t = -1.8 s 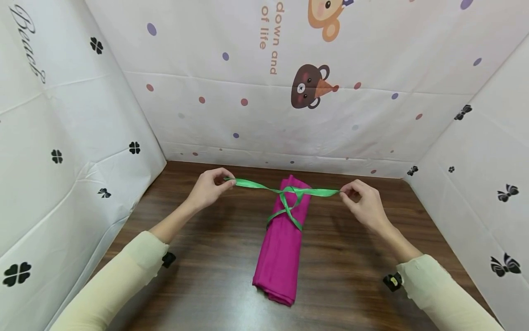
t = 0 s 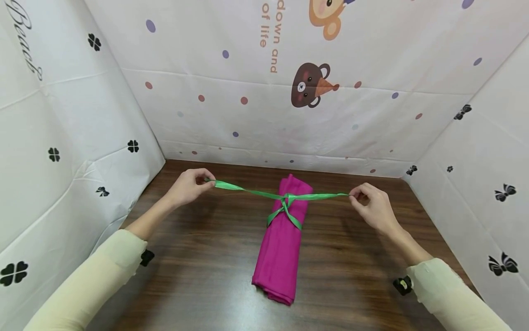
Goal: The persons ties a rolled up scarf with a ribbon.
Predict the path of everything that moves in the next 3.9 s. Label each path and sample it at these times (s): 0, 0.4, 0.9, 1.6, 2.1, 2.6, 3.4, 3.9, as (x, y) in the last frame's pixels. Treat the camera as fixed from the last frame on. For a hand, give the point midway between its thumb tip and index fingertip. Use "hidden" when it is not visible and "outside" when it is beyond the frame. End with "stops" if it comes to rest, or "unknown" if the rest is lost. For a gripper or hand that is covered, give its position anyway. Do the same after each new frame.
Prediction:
green ribbon: (287, 198) (286, 200) (287, 203) (285, 207) (285, 208) stops
left hand: (215, 184) (211, 186) (206, 187) (200, 193) (198, 195) (194, 197) (196, 202) (198, 207)
right hand: (355, 199) (357, 201) (359, 205) (362, 210) (363, 213) (366, 215) (363, 218) (353, 225)

